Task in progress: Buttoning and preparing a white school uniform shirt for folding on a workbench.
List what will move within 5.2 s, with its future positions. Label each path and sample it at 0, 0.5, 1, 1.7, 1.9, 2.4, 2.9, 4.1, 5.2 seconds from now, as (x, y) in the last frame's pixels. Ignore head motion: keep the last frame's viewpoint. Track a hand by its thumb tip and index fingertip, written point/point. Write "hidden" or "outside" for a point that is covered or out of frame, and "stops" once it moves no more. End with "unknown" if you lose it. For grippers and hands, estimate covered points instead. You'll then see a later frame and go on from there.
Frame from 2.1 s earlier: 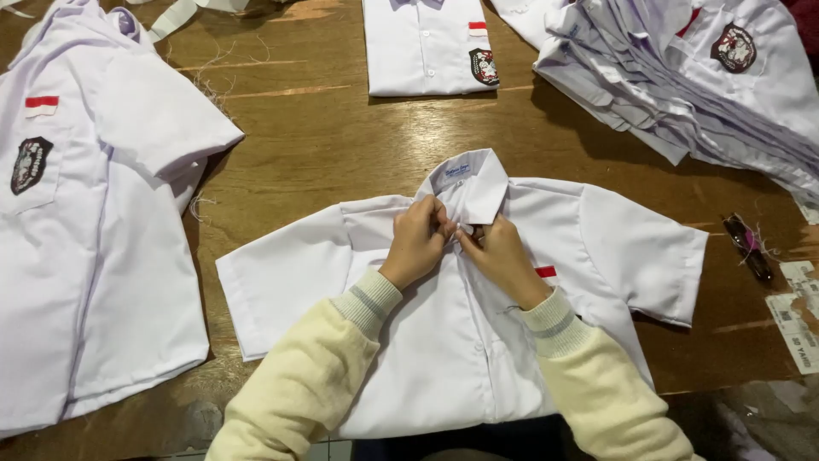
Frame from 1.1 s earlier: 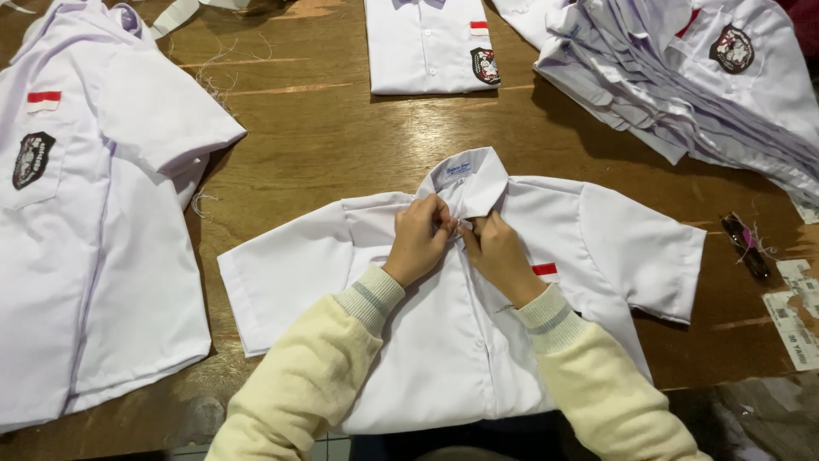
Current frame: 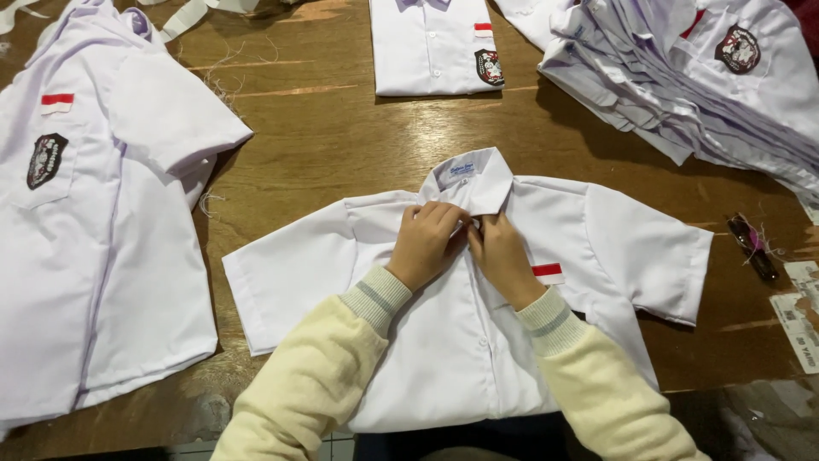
left hand: (463, 227)/(465, 222) (462, 229)/(464, 220) (479, 233)/(471, 226) (474, 238)/(472, 224) (453, 236)/(459, 224) (467, 223)/(461, 211) (465, 220)/(460, 212) (461, 221)/(465, 213) (456, 217)/(461, 211)
right hand: (470, 226)/(479, 220) (475, 227)/(493, 239) (478, 225)/(492, 235) (483, 220)/(488, 228) (479, 222)/(481, 229) (474, 221)/(471, 229) (469, 220)/(472, 225) (458, 217)/(464, 223) (465, 226)/(471, 243)

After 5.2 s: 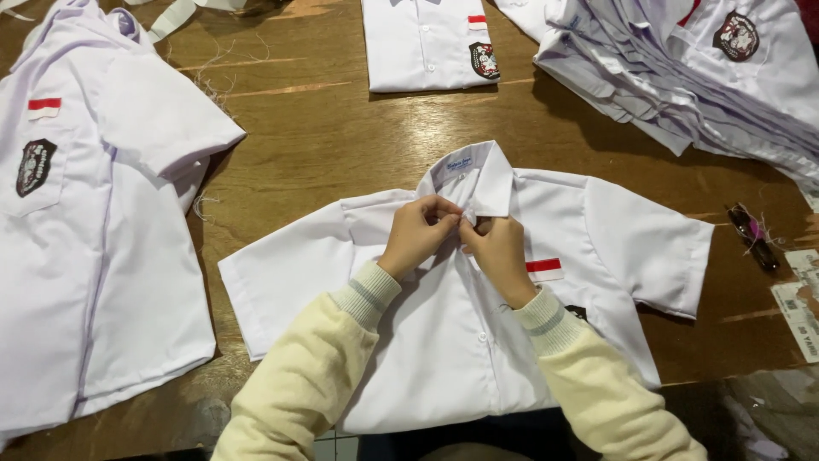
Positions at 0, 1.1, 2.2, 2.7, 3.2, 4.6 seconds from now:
right hand: (465, 223)/(471, 240) (462, 220)/(474, 218) (460, 218)/(473, 224) (466, 219)/(478, 228) (469, 214)/(477, 222) (468, 214)/(475, 218)

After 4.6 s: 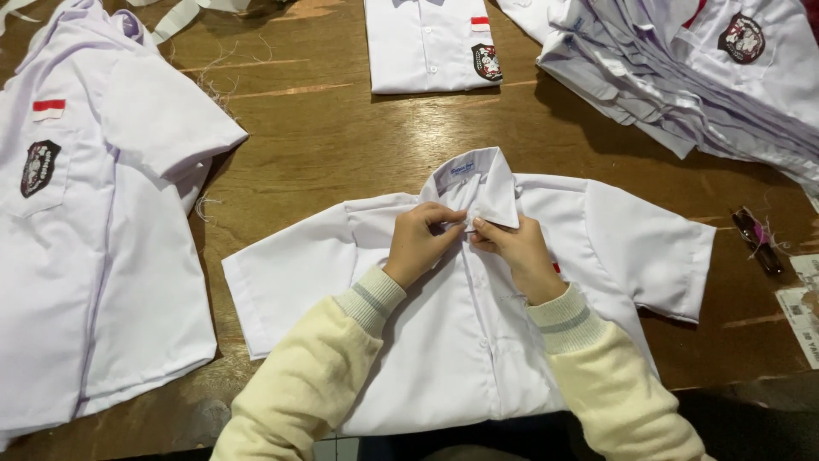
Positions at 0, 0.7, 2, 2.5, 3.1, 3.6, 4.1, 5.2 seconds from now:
left hand: (465, 224)/(463, 213) (463, 223)/(455, 216) (456, 224)/(444, 216) (461, 225)/(453, 208) (464, 227)/(446, 206) (462, 225)/(443, 207) (462, 228)/(438, 216) (460, 229)/(434, 218)
right hand: (469, 217)/(476, 222) (464, 227)/(473, 222) (464, 224)/(472, 222) (465, 223)/(471, 221) (467, 223)/(472, 220) (466, 224)/(472, 222) (451, 228)/(469, 229) (464, 226)/(471, 226)

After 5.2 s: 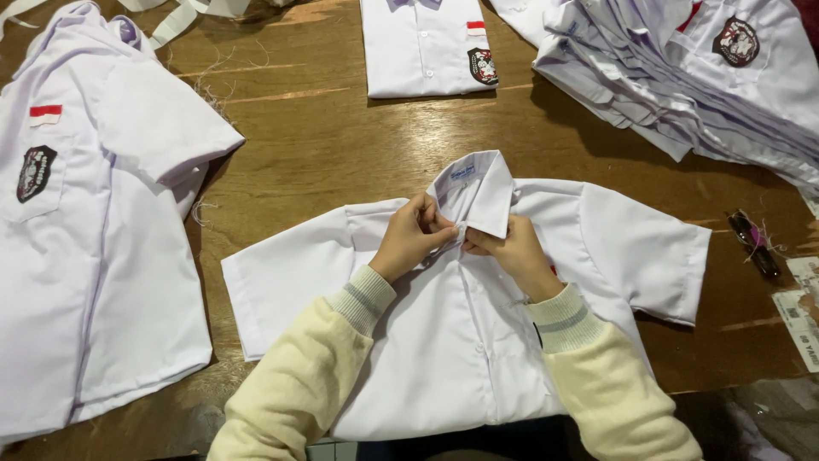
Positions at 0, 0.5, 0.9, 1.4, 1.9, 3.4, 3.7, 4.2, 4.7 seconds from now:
right hand: (461, 231)/(469, 230) (448, 234)/(467, 237) (451, 237)/(482, 239) (455, 234)/(480, 242) (453, 225)/(472, 243) (460, 228)/(471, 225) stops

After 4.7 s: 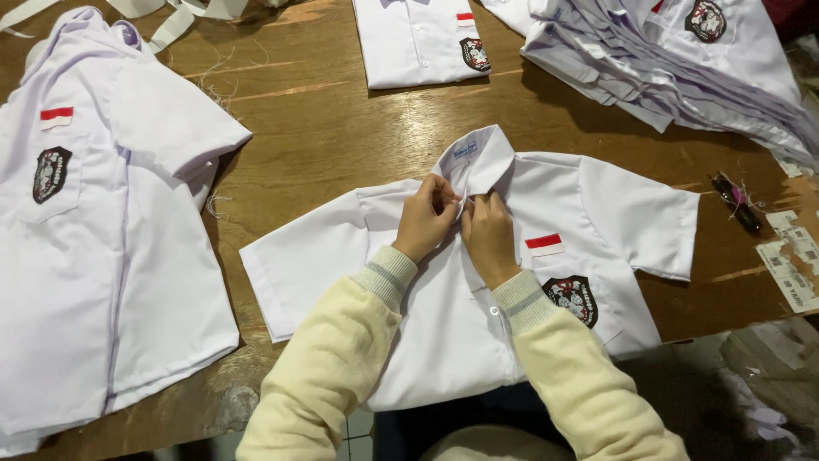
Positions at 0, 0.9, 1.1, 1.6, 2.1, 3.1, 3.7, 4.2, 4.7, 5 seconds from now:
left hand: (454, 203)/(450, 194) (454, 203)/(452, 195) (453, 203)/(453, 195) (454, 202)/(454, 194) (477, 213)/(455, 192) (462, 203)/(444, 196) (459, 202)/(436, 194) (461, 204)/(439, 190) (456, 204)/(436, 188) (454, 206)/(433, 186)

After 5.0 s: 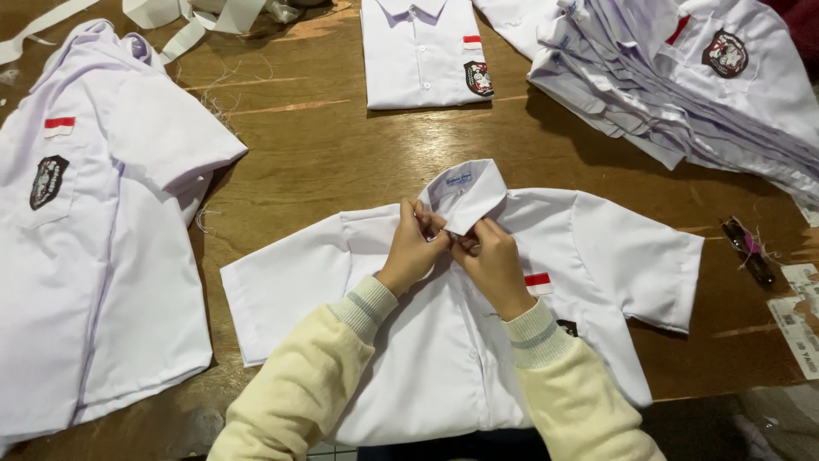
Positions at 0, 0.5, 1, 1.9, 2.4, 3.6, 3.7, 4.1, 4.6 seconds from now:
left hand: (444, 234)/(423, 213) (450, 235)/(441, 232) (452, 234)/(452, 228) (446, 233)/(443, 218) stops
right hand: (459, 245)/(468, 241) (459, 239)/(470, 240) (458, 240)/(471, 233) (451, 244)/(467, 231) (455, 238)/(467, 235) (452, 241)/(460, 235) (453, 242)/(461, 234) (455, 239)/(474, 241) (445, 236)/(466, 241)

